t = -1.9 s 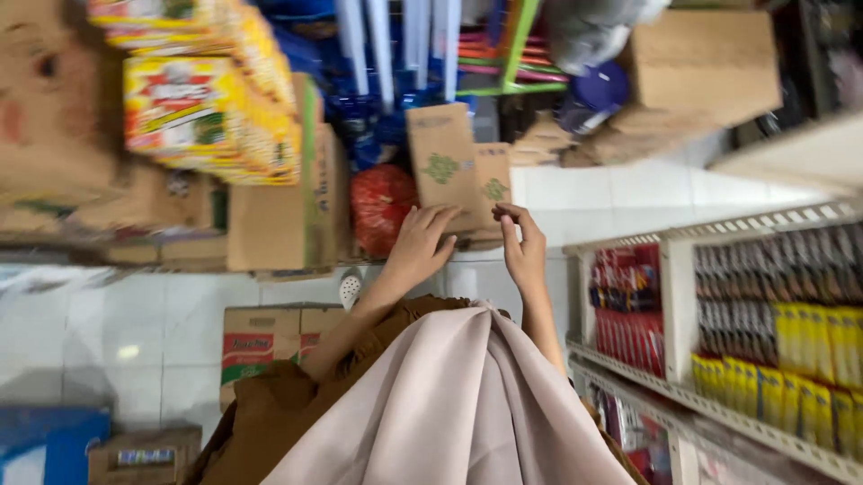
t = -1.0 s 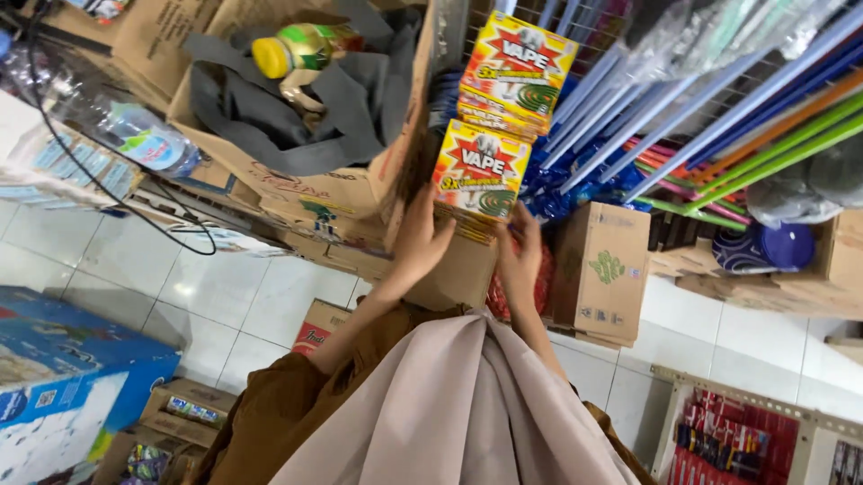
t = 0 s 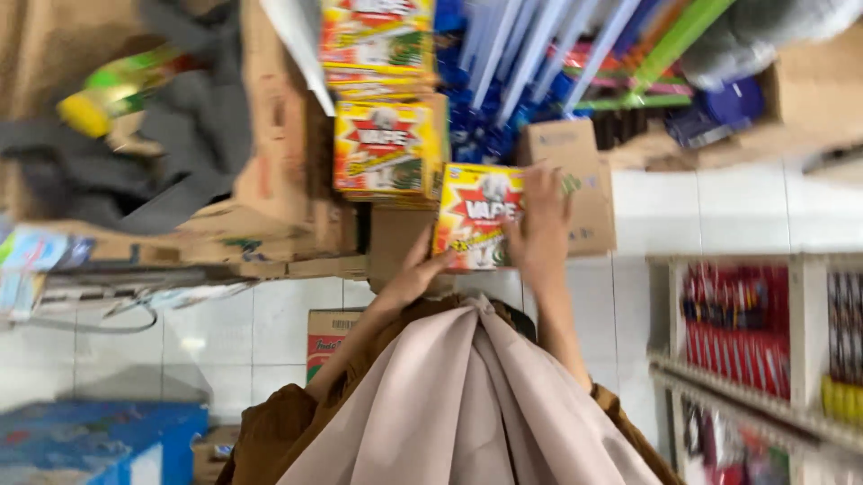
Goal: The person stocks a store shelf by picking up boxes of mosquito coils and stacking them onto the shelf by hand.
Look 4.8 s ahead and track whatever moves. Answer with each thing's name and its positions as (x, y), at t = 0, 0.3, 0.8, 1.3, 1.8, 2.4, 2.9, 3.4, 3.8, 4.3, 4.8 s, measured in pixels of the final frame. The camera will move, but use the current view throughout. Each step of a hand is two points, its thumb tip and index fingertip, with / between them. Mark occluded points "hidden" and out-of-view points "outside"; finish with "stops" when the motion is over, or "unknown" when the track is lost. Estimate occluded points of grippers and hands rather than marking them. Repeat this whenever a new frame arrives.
yellow VAPE mosquito coil box: (481, 216) (551, 245) (674, 315) outside outside outside outside hidden hidden hidden hidden
yellow VAPE mosquito coil box: (382, 148) (382, 148) (382, 148) (382, 148) (382, 148) (382, 148) (382, 148) (382, 148) (382, 148) (346, 162) (374, 223)
left hand: (451, 251)/(444, 221) (489, 269)/(492, 237) (600, 297)/(608, 265) (815, 379)/(815, 342) outside outside (825, 407)/(841, 377) (554, 298)/(541, 276) (382, 248)/(354, 223) (342, 209)/(312, 185) (372, 257)/(364, 231)
right hand: (500, 219)/(529, 172) (485, 294)/(511, 247) (704, 370)/(741, 359) (804, 435)/outside outside outside outside (820, 286)/(842, 270) (497, 248)/(496, 228) (394, 188)/(399, 174) (432, 240)/(438, 222)

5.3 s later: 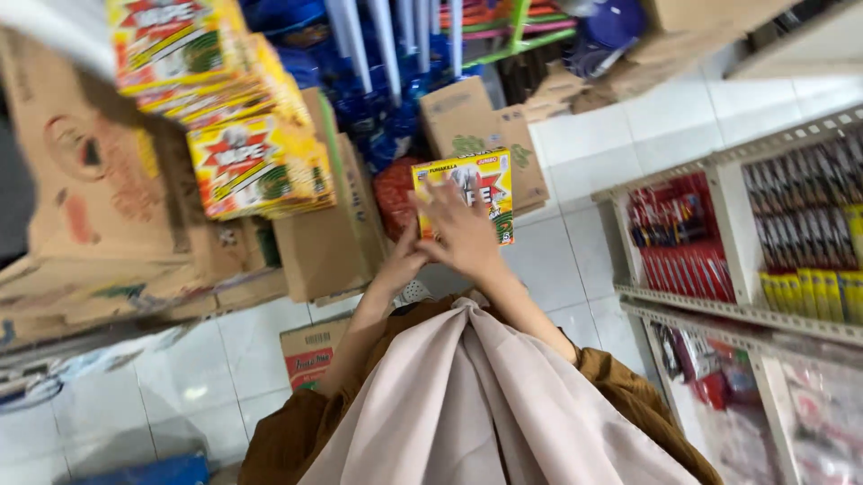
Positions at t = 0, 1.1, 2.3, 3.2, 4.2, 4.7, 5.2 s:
yellow VAPE mosquito coil box: (462, 202) (829, 314) outside outside stops
yellow VAPE mosquito coil box: (240, 164) (240, 164) (240, 164) (240, 164) (240, 164) (246, 190) (265, 208)
left hand: (435, 248)/(421, 207) (744, 309)/(750, 281) outside (634, 249)/(643, 223) (306, 239)/(263, 222) (272, 237)/(240, 222) (282, 244)/(251, 220)
right hand: (418, 244)/(417, 194) (786, 359)/(844, 342) outside (754, 263)/(774, 245) (381, 238)/(371, 211) (336, 205)/(331, 189) (353, 206)/(355, 203)

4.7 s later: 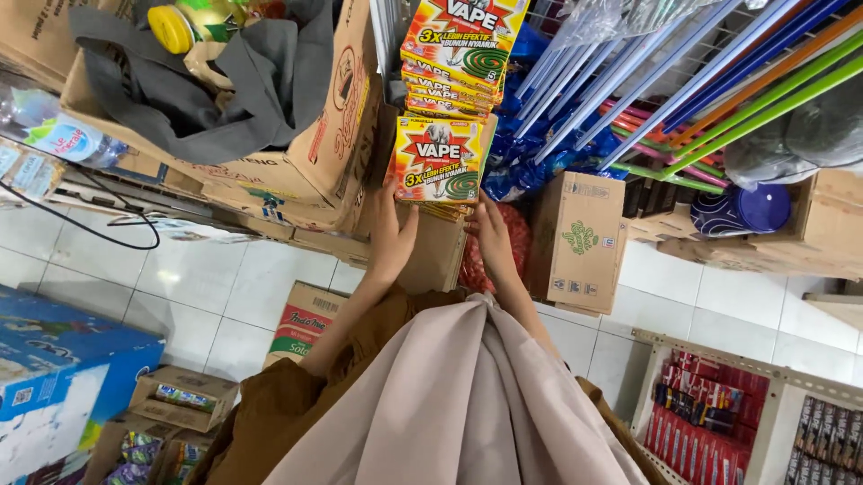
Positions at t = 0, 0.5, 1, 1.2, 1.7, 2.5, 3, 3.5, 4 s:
yellow VAPE mosquito coil box: (438, 159) (450, 184) (614, 268) (633, 317) (751, 426) outside outside hidden hidden
left hand: (413, 208)/(397, 179) (425, 219)/(408, 184) (545, 274)/(549, 231) (576, 321)/(588, 287) (676, 398)/(695, 370) outside outside outside (740, 424)/(778, 401)
right hand: (479, 209)/(477, 192) (497, 219)/(499, 217) (541, 286)/(575, 243) (650, 330)/(709, 314) (734, 450)/(798, 458) outside outside outside (778, 442)/(801, 422)

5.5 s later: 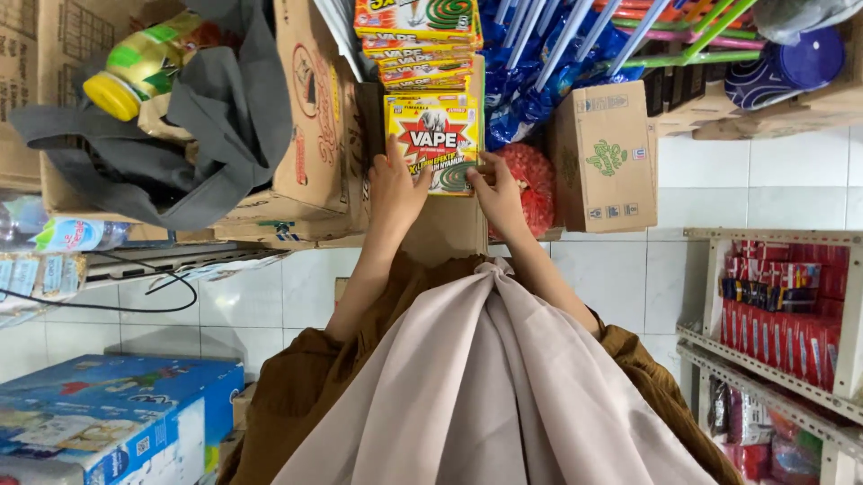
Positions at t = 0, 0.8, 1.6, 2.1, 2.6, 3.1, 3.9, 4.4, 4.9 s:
yellow VAPE mosquito coil box: (431, 148) (666, 258) outside outside outside outside hidden hidden hidden
yellow VAPE mosquito coil box: hidden (380, 158) (380, 158) (380, 158) (380, 158) (380, 158) (380, 158) (380, 158) (346, 126)
left hand: (429, 169)/(390, 133) (570, 267)/(588, 225) (797, 418)/(836, 364) outside outside outside (702, 316)/(721, 277) (501, 228)/(488, 193) (358, 160)/(322, 138)
right hand: (471, 174)/(479, 154) (587, 250)/(636, 215) outside outside outside outside (738, 327)/(753, 311) (538, 236)/(535, 221) (401, 178)/(407, 149)

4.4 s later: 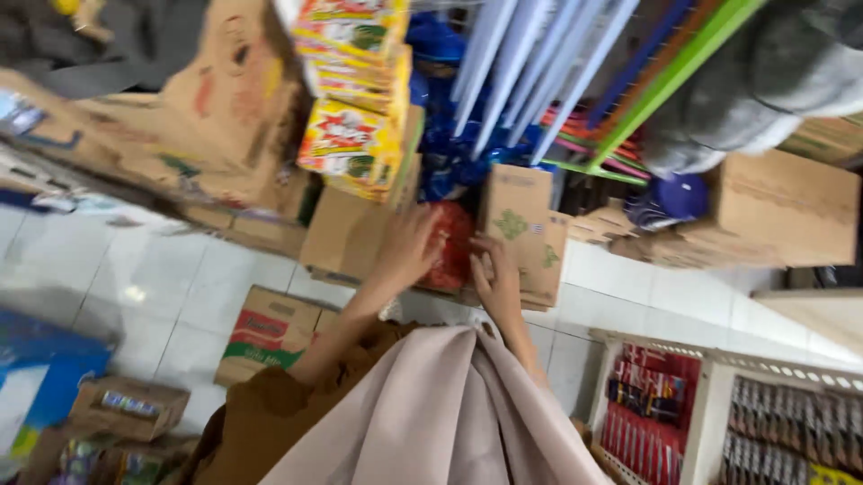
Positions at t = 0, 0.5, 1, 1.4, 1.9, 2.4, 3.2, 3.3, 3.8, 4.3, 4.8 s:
yellow VAPE mosquito coil box: (341, 141) (320, 106) (328, 143) (424, 194) (545, 300) (714, 470) outside outside outside hidden hidden
left hand: (443, 242)/(438, 205) (324, 150)/(293, 119) (325, 186)/(325, 168) (390, 227)/(388, 185) (497, 289)/(515, 269) (636, 418)/(658, 395) outside outside outside outside (540, 357)/(536, 362)
right hand: (475, 256)/(475, 241) (360, 176)/(374, 152) (383, 178)/(390, 172) (379, 213)/(390, 170) (501, 290)/(539, 266) outside outside outside outside outside (599, 388)/(596, 385)

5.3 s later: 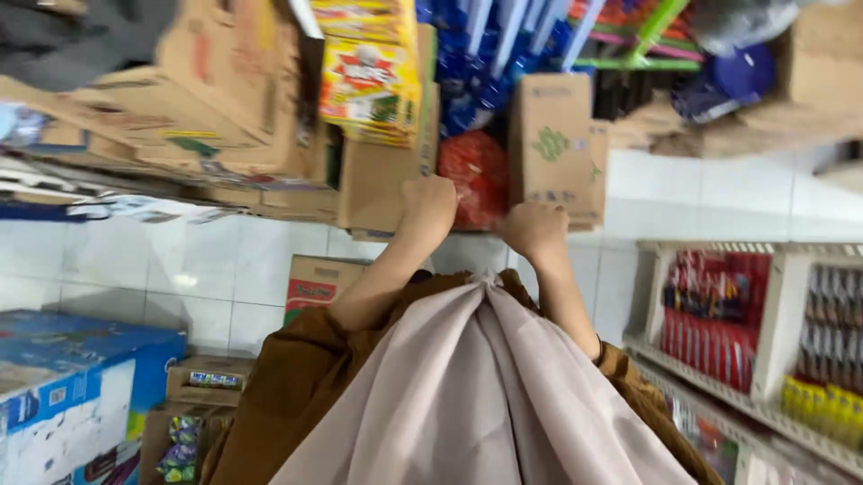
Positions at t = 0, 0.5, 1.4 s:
yellow VAPE mosquito coil box: (364, 84) (362, 77) (463, 117)
left hand: (454, 197)/(445, 201) (373, 107)/(327, 73) (434, 166)/(428, 126)
right hand: (491, 219)/(517, 219) (396, 137)/(417, 104) (439, 155)/(466, 111)

